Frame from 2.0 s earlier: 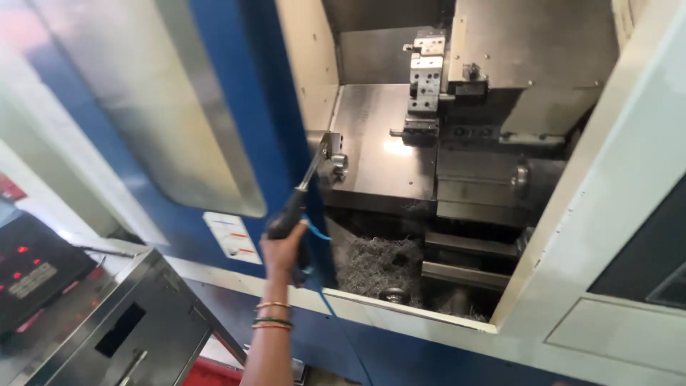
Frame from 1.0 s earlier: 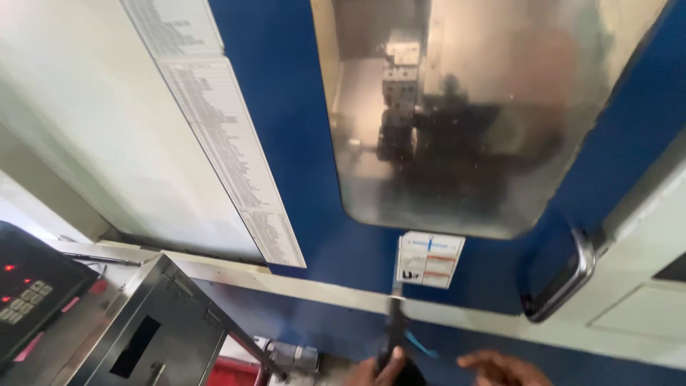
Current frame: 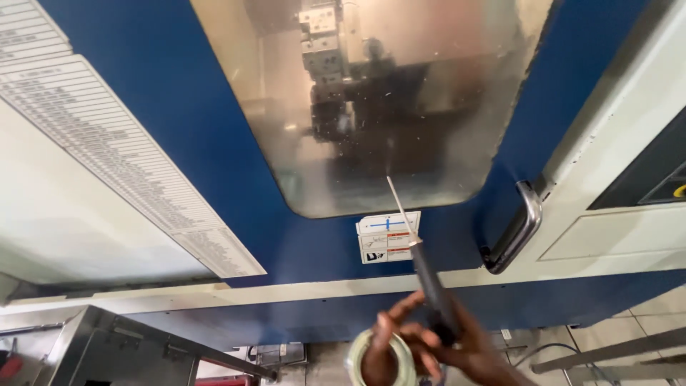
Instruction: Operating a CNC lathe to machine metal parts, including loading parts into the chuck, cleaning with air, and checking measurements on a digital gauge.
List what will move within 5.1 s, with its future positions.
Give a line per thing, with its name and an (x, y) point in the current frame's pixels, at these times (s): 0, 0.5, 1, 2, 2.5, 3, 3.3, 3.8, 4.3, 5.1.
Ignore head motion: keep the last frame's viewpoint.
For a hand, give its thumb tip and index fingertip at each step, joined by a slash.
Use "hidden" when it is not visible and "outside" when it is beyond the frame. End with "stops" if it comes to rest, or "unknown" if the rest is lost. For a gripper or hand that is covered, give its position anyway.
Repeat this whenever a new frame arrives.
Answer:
black air blow gun: (433, 289) (488, 344) (501, 333) (471, 338) (462, 358) (484, 354) (472, 363) (490, 359) (469, 361) (436, 362)
shiny metal ring: (381, 362) (352, 303) (371, 317) (334, 341) (331, 348) (324, 353) (325, 357) (324, 345) (324, 323) (309, 338)
left hand: (382, 319)/(414, 290) (348, 275)/(351, 270) (376, 298)/(368, 285) (343, 304)/(356, 302) (340, 312)/(357, 314) (328, 315)/(340, 314) (337, 317)/(345, 317) (327, 324)/(322, 318) (323, 325)/(320, 316) (319, 343)/(310, 330)
right hand: (421, 337)/(420, 297) (513, 381)/(509, 367) (526, 363)/(537, 369) (497, 369)/(503, 369) outside/(493, 382) (524, 385)/(528, 382) outside outside/(532, 385) outside/(500, 380) outside/(455, 368)

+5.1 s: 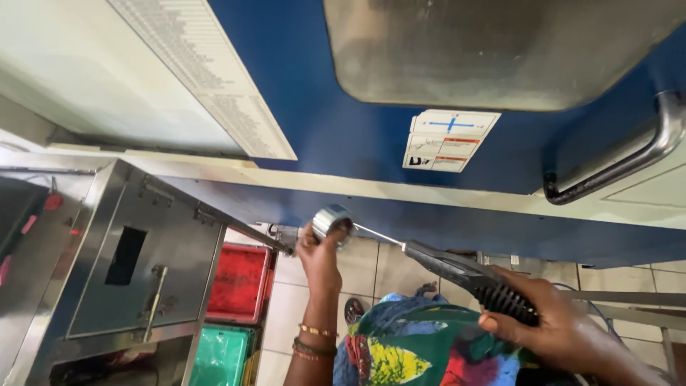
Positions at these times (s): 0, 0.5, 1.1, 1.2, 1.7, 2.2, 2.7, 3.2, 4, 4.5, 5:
shiny metal ring: (332, 225) (345, 203) (334, 198) (335, 193) (346, 192) (354, 198) (357, 196) (341, 195) (343, 194) (347, 199) (331, 190)
left hand: (342, 231)/(335, 218) (347, 201)/(338, 191) (333, 198)/(324, 190) (335, 193)/(324, 184) (346, 191)/(335, 181) (359, 202)/(349, 197) (363, 203)/(354, 196) (337, 195)/(331, 181) (344, 193)/(334, 182) (352, 205)/(342, 198) (333, 190)/(319, 178)
right hand: (484, 322)/(481, 283) (473, 328)/(471, 285) (476, 333)/(463, 284) (471, 330)/(465, 280) (473, 330)/(463, 282) (488, 328)/(485, 278) (488, 326)/(485, 279) (486, 323)/(487, 273) (478, 333)/(475, 288) (480, 328)/(476, 272) (483, 331)/(477, 280)

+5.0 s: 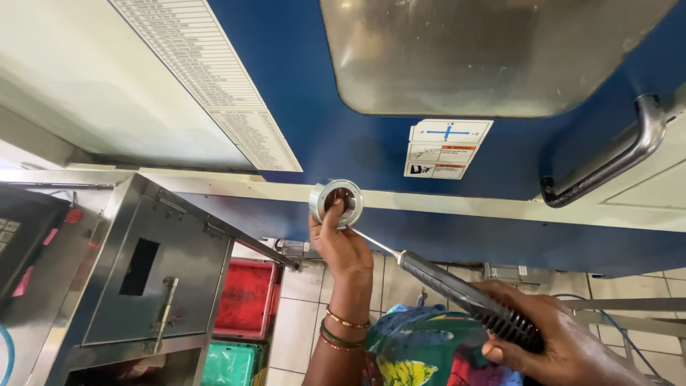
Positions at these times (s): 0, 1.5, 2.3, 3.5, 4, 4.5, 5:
black air blow gun: (461, 292) (481, 295) (459, 300) (518, 360) outside hidden hidden
shiny metal ring: (337, 204) (335, 212) (335, 211) (371, 272) (357, 319) (340, 377) outside
left hand: (338, 203)/(325, 192) (332, 212)/(324, 199) (335, 210)/(324, 202) (397, 245)/(407, 248) unknown
right hand: (488, 339)/(482, 290) (500, 343)/(493, 288) (487, 353)/(479, 291) outside outside outside (395, 379)/(375, 327)

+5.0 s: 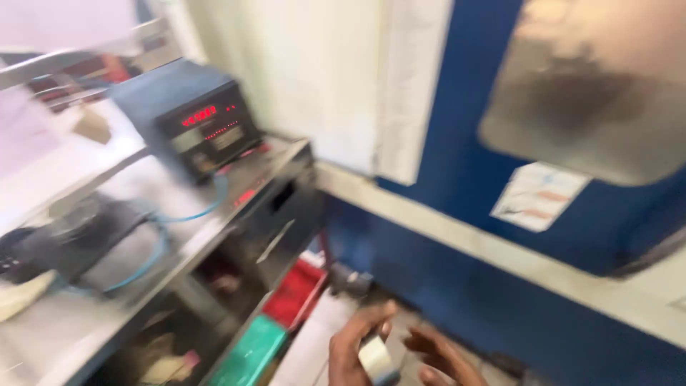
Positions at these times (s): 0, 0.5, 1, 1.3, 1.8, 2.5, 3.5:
shiny metal ring: (376, 359) (216, 325) (140, 185) (125, 183) (125, 186) (128, 191) (143, 194)
left hand: (392, 339)/(391, 317) (220, 300)/(205, 277) (130, 258)/(129, 258) (126, 237)/(144, 243) (126, 235)/(142, 238) (120, 235)/(138, 237) (113, 218)/(130, 213)
right hand: (433, 370)/(423, 331) (234, 308)/(231, 295) (133, 207)/(125, 159) (118, 200)/(106, 162) (109, 201)/(119, 165) (131, 208)/(104, 184) (146, 223)/(125, 175)

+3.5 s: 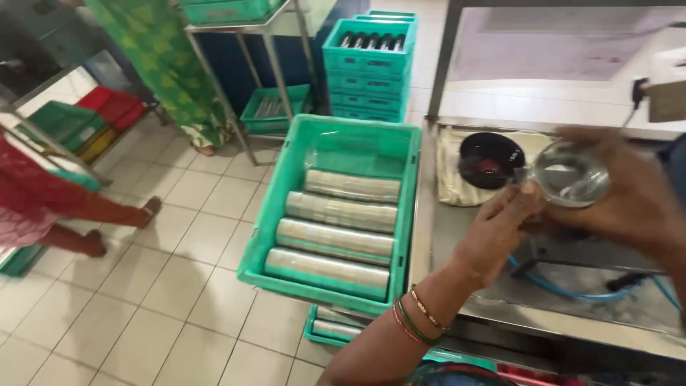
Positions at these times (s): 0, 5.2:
left hand: (527, 191)/(533, 183) outside

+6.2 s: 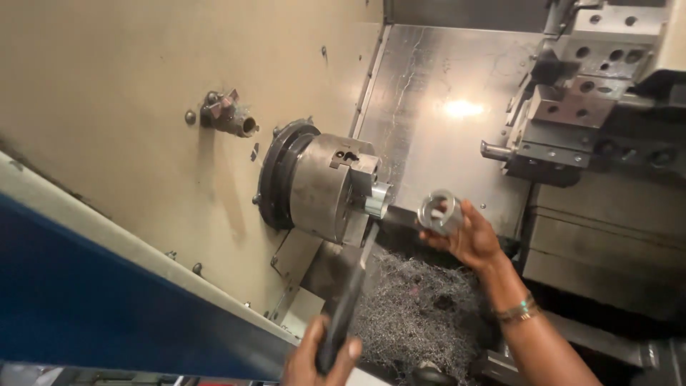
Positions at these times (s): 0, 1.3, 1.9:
thick metal ring: (439, 212) (421, 133) (429, 136)
shiny metal ring: (377, 199) (377, 199) (414, 190)
left hand: (358, 347)/(346, 339) (370, 301)/(357, 292) (361, 225)/(349, 242)
right hand: (461, 206)/(423, 206) (447, 123)/(405, 134) (454, 124)/(412, 139)

